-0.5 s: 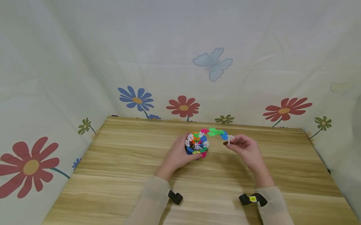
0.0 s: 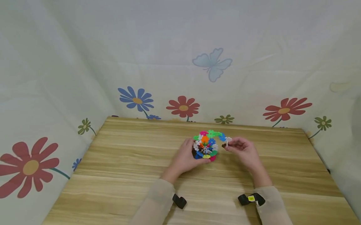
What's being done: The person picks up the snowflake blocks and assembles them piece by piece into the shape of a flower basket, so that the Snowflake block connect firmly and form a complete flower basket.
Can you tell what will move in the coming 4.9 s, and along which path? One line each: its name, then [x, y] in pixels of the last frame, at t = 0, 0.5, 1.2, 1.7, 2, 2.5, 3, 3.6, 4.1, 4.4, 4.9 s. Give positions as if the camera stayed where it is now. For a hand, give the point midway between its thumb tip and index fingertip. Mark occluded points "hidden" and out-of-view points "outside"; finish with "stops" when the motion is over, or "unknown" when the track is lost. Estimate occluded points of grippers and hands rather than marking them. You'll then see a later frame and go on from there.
curved snowflake block handle: [213, 134] [209, 135] [205, 135] [206, 135] [207, 136] [208, 137] stops
brown snowflake block: [225, 146] [221, 145] [218, 144] [219, 145] [220, 145] [220, 147] [220, 149] [218, 148] stops
left hand: [199, 147] [189, 140] [188, 144] [189, 144] stops
right hand: [223, 145] [219, 144] [217, 144] [218, 143] [219, 144] [219, 147] [218, 148] [216, 148] [216, 149] stops

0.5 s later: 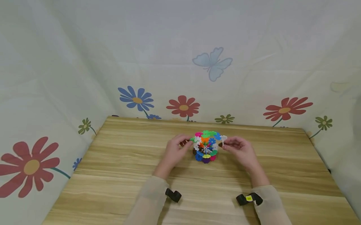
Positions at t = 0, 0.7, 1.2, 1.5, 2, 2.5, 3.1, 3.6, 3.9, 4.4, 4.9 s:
right hand: [220, 144] [217, 143] [218, 143] [219, 144] [220, 147] [218, 148] [216, 148] [216, 149] [216, 150] [215, 150] [216, 148]

